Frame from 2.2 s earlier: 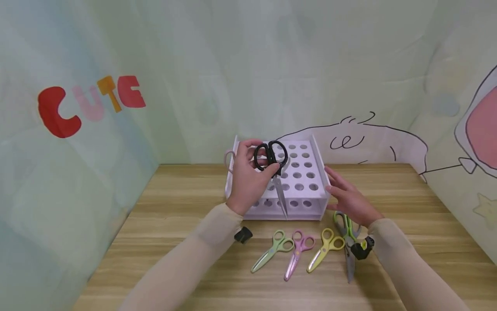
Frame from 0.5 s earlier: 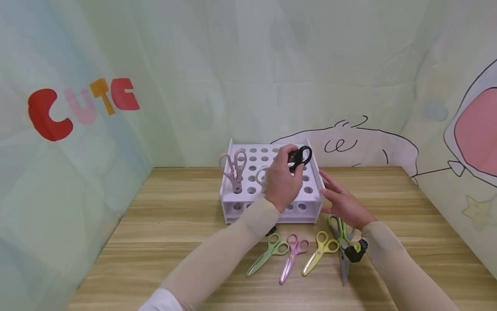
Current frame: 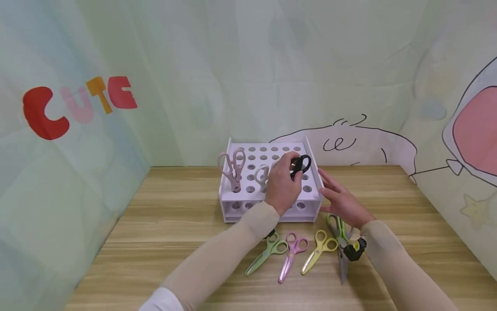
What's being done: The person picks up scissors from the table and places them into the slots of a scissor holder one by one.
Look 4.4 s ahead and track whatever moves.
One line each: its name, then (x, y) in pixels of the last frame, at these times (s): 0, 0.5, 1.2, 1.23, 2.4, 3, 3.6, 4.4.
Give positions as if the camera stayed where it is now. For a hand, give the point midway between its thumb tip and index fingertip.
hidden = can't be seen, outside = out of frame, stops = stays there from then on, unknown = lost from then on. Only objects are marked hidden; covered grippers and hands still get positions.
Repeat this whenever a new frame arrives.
black-handled scissors: (297, 172) (296, 176) (296, 178) (296, 178) (296, 179) (297, 178) (296, 181) (296, 183)
left hand: (290, 162) (290, 167) (289, 171) (289, 171) (289, 173) (287, 173) (286, 174) (270, 186)

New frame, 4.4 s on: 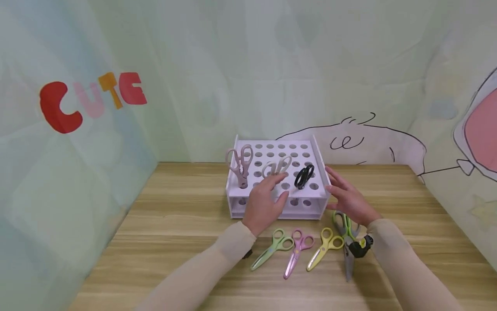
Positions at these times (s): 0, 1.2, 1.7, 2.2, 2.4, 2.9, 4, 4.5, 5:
light green scissors: (273, 248) (273, 248) (273, 248) (273, 248) (275, 248) (274, 249) (271, 242) (269, 240) (267, 231)
left hand: (277, 183) (276, 218) (275, 224) (274, 230) (273, 232) (271, 238) (269, 232) (264, 229) (265, 218)

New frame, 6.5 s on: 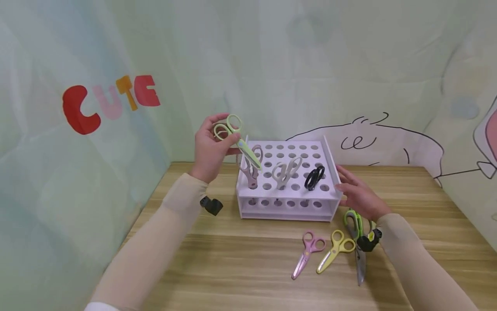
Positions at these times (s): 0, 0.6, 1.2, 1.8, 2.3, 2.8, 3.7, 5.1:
light green scissors: (238, 142) (227, 128) (230, 135) (238, 149) (242, 152) (246, 159) (251, 164) (251, 166)
left hand: (227, 126) (210, 114) (215, 122) (227, 136) (235, 144) (241, 154) (245, 165) (247, 165)

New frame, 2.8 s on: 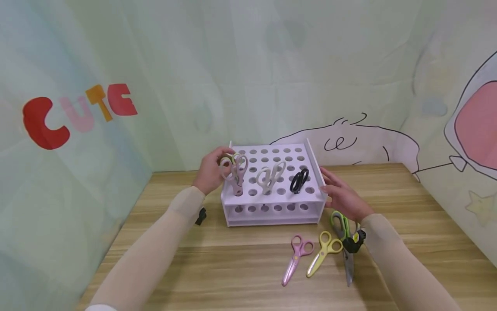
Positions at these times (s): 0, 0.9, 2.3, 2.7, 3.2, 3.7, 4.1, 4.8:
light green scissors: (231, 165) (236, 170) (236, 172) stops
left hand: (225, 160) (230, 171) (232, 171) (228, 167) (215, 157) (206, 174) (206, 194) (237, 218)

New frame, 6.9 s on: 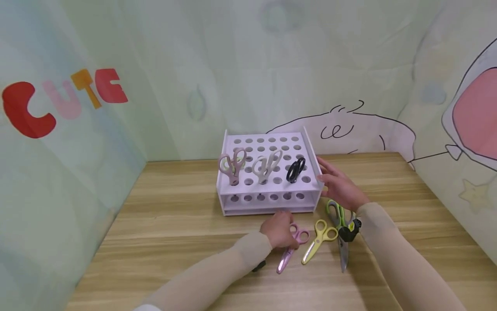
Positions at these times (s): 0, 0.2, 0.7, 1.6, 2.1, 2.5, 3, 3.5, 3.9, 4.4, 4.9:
bright pink scissors: (291, 244) (291, 244) (288, 240) (292, 221) (286, 187) (274, 158) (258, 133) (253, 123) (256, 126) (262, 140) (264, 149)
left hand: (284, 235) (284, 234) (283, 229) (289, 208) (278, 172) (263, 140) (245, 117) (239, 105) (245, 110) (255, 129) (256, 140)

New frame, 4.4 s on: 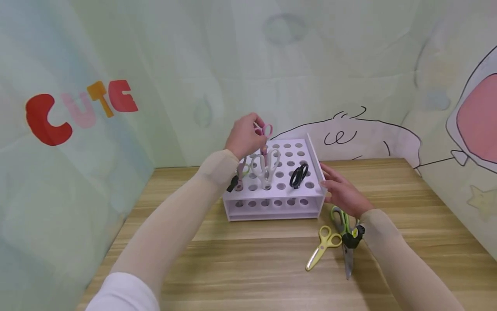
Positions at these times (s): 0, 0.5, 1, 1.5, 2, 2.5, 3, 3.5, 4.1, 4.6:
bright pink scissors: (263, 145) (265, 154) (266, 157) (266, 161) (266, 164) (266, 169) (265, 170) (265, 170) hidden hidden
left hand: (256, 135) (257, 145) (257, 147) (254, 153) (253, 157) (252, 161) (263, 146) (276, 120) (287, 132) (292, 163)

